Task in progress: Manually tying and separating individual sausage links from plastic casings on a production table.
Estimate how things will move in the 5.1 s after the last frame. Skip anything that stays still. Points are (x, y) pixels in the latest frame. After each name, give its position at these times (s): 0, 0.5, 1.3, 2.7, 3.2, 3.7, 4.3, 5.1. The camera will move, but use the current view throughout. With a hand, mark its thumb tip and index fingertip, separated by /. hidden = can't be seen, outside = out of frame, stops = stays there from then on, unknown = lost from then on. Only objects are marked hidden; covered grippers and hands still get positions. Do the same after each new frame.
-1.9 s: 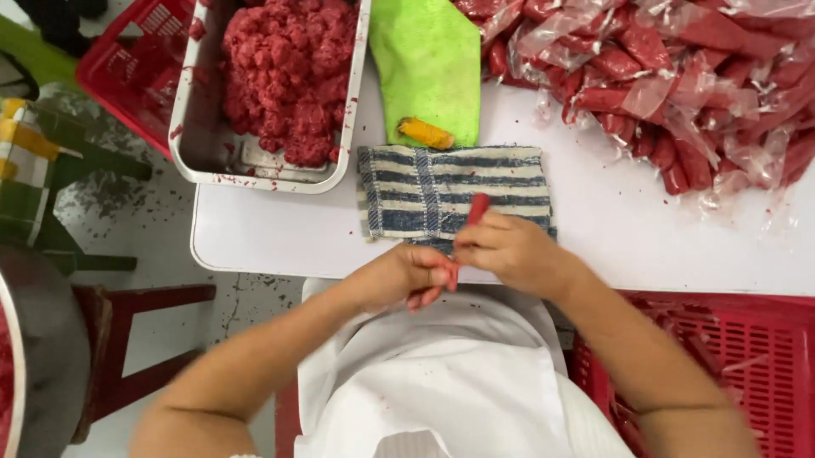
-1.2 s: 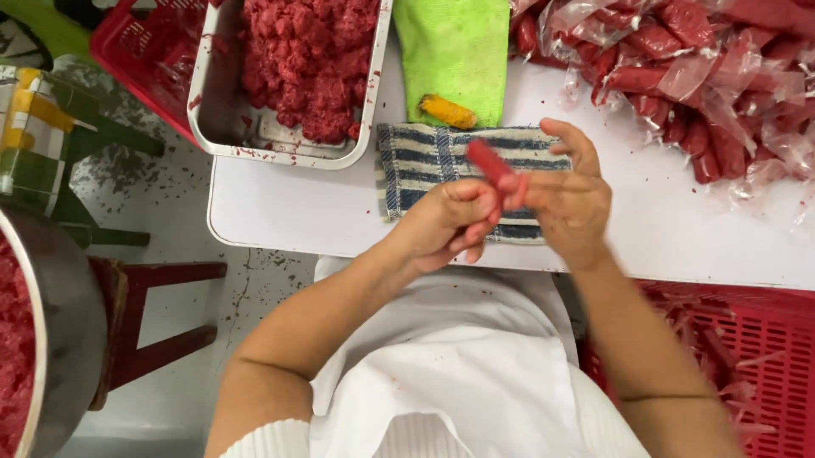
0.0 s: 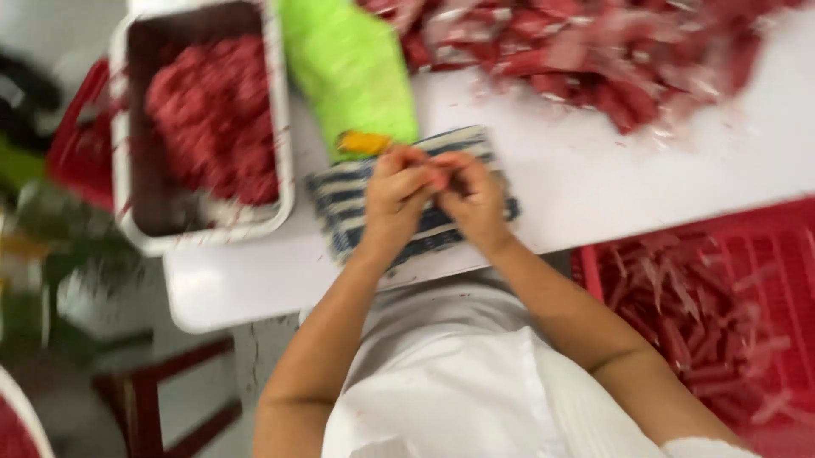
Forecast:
red sausage in clear plastic casing: (436, 176) (617, 295) hidden hidden hidden hidden hidden hidden
red sausage in clear plastic casing: hidden hidden (722, 130) (443, 222) (408, 230) (423, 329) (374, 184) (414, 218)
left hand: (437, 182)/(440, 175) (528, 211)/(536, 192) (540, 248)/(542, 223) (445, 183)/(456, 202) (299, 268)/(349, 224) (400, 331)/(407, 327) (414, 209)/(422, 219) (428, 232)/(406, 213)
right hand: (432, 182)/(440, 162) (607, 294)/(602, 285) (719, 122)/(775, 113) (453, 214)/(437, 213) (396, 238)/(398, 244) (426, 340)/(424, 348) (400, 188)/(399, 187) (414, 224)/(409, 222)

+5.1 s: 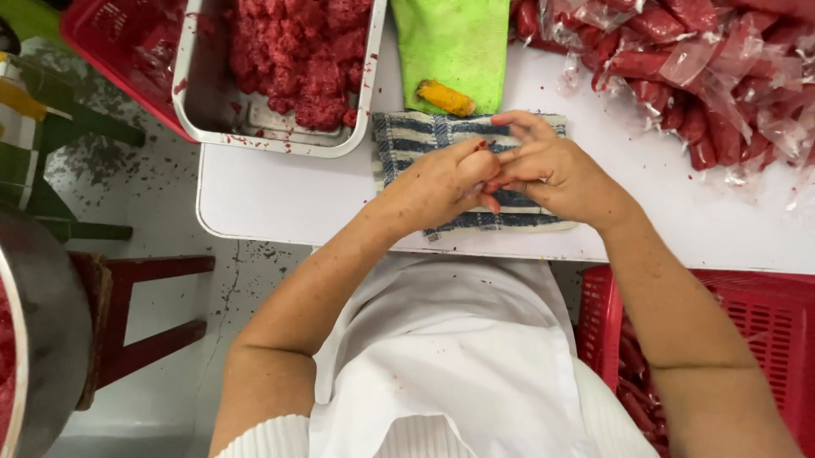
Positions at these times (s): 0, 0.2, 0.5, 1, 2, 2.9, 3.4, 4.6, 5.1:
red sausage in clear plastic casing: (494, 184) (491, 185) (505, 173) (557, 282) hidden hidden hidden hidden hidden
red sausage in clear plastic casing: hidden hidden hidden hidden outside (528, 204) (464, 192) (374, 196) (289, 268)
left hand: (502, 203)/(489, 177) (505, 198)/(493, 176) (507, 187)/(503, 155) (536, 214)/(533, 216) (552, 192)/(566, 187) (539, 232)/(529, 169) (477, 205)/(455, 207) (388, 209)/(364, 223) (286, 273)/(300, 282)
right hand: (491, 191)/(486, 187) (486, 181)/(489, 175) (491, 180)/(529, 143) (547, 251)/(529, 265) outside (626, 141)/(586, 170) (494, 198)/(481, 153) (368, 181)/(380, 169) outside

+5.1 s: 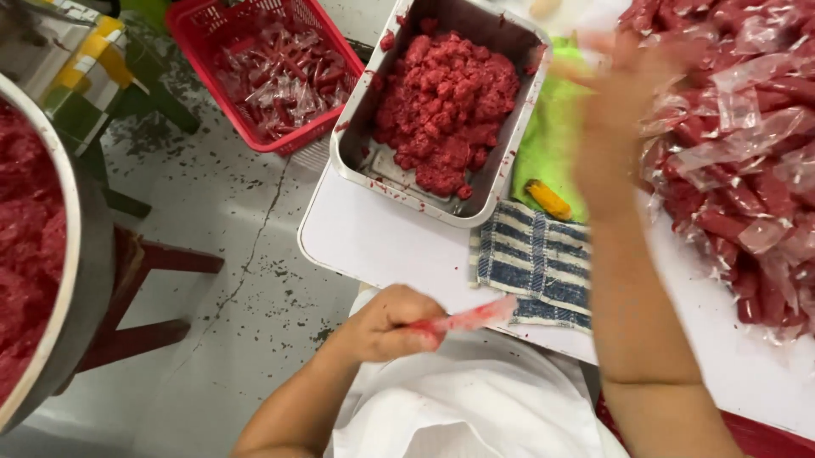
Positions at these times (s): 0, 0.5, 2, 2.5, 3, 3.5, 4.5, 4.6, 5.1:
red sausage in clear plastic casing: (430, 328) (563, 289) (577, 313) (612, 306) (610, 303) (646, 324) hidden hidden hidden
red sausage in clear plastic casing: hidden hidden hidden hidden hidden hidden outside outside (664, 324)
left hand: (437, 335)/(430, 342) (556, 312)/(562, 248) (602, 339)/(601, 335) (611, 303)/(598, 313) (612, 326)/(604, 301) (644, 333)/(638, 329) (673, 326)/(686, 314) (694, 347)/(733, 317) (653, 343)/(653, 320)
right hand: (588, 82)/(598, 59) (625, 269)/(595, 293) (621, 315)/(621, 315) (627, 309)/(617, 315) (609, 305)/(611, 292) (659, 329)/(636, 276) outside (807, 358)/outside (740, 317)/(687, 295)

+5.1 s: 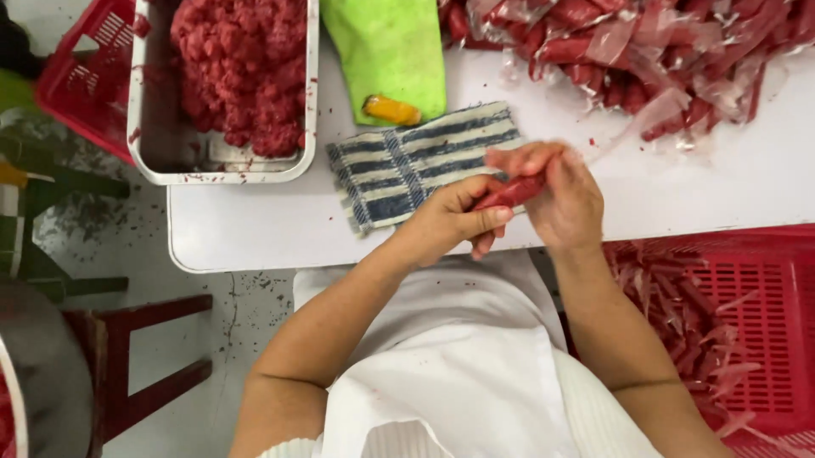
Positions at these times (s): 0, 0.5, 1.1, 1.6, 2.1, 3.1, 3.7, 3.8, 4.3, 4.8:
red sausage in clear plastic casing: (509, 195) (454, 196) (449, 299) (422, 157) (455, 213) (549, 242) hidden hidden hidden hidden
red sausage in clear plastic casing: hidden hidden hidden hidden hidden hidden (654, 63) (634, 55) (527, 162) (431, 208)
left hand: (507, 218)/(507, 194) (444, 189)/(453, 182) (416, 290)/(424, 296) (449, 188)/(456, 192) (467, 221)/(461, 200) (562, 213)/(566, 223) (561, 144)/(575, 133) (538, 153)/(548, 147) (537, 182)/(528, 136) (441, 218)/(422, 235)
right hand: (563, 156)/(519, 156) (466, 200)/(458, 208) (459, 298)/(448, 305) (450, 168)/(448, 168) (466, 208)/(466, 216) (541, 238)/(525, 213) (641, 82)/(659, 52) (624, 74)/(647, 38) (556, 160)/(570, 126) (455, 199)/(459, 193)

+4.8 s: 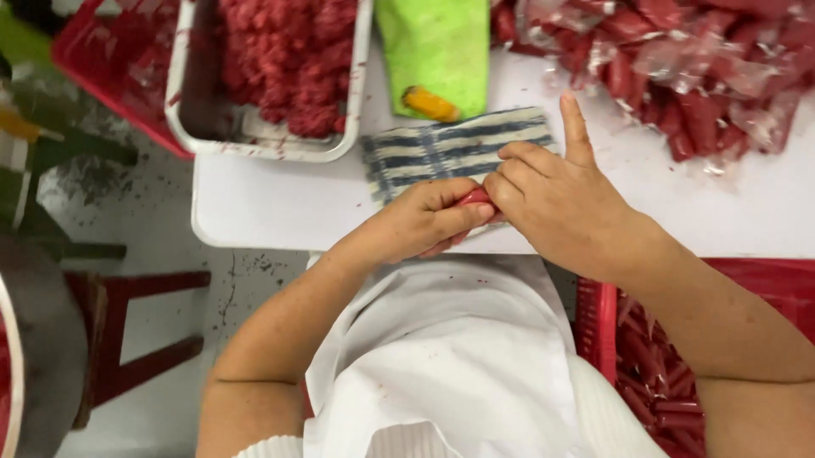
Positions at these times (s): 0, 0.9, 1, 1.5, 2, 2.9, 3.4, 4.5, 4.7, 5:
red sausage in clear plastic casing: (475, 200) (310, 240) (303, 228) (246, 286) (383, 238) (484, 182) (494, 248) (488, 189) (494, 196) (495, 195)
left hand: (487, 210)/(465, 226) (339, 263)/(314, 253) (322, 263)/(315, 248) (241, 287)/(267, 297) (407, 208)/(409, 208) (398, 170)/(406, 132) (460, 236)/(455, 237) (492, 195)/(489, 181) (502, 234)/(495, 183) (506, 213)/(488, 192)
right hand: (498, 194)/(503, 188) (346, 186)/(368, 168) (320, 194)/(347, 181) (537, 87)/(513, 86) (415, 163)/(408, 195) (482, 180)/(492, 186) (498, 250)/(491, 256) (497, 189)/(497, 199) (497, 197)/(493, 200) (490, 203)/(491, 190)

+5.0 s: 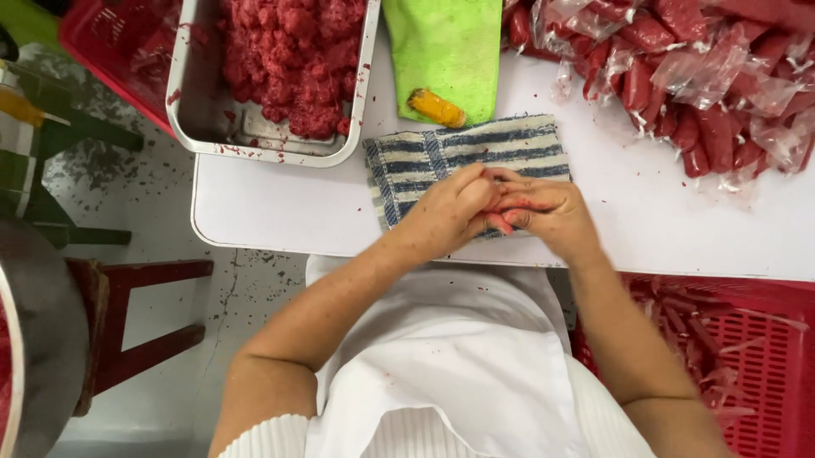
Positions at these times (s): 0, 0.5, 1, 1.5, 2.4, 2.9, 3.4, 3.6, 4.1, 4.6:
red sausage in clear plastic casing: (499, 207) (504, 193) (624, 312) hidden hidden hidden hidden hidden hidden hidden
red sausage in clear plastic casing: hidden hidden hidden outside (532, 211) (482, 211) (450, 212) (433, 212) (369, 228) (305, 259)
left hand: (509, 227)/(492, 204) (511, 195)/(516, 178) (555, 216)/(561, 217) (557, 237)/(568, 234) (531, 227)/(518, 157) (488, 221)/(480, 213) (469, 220)/(446, 229) (451, 228)/(435, 208) (387, 256)/(378, 245) (303, 269)/(290, 272)
right hand: (494, 216)/(495, 202) (490, 190)/(507, 166) (615, 314)/(598, 311) (799, 134)/outside (593, 168)/(569, 170) (544, 223)/(601, 160) (480, 195)/(484, 206) (458, 188)/(467, 202) (401, 173)/(415, 179) (482, 68)/(453, 56)

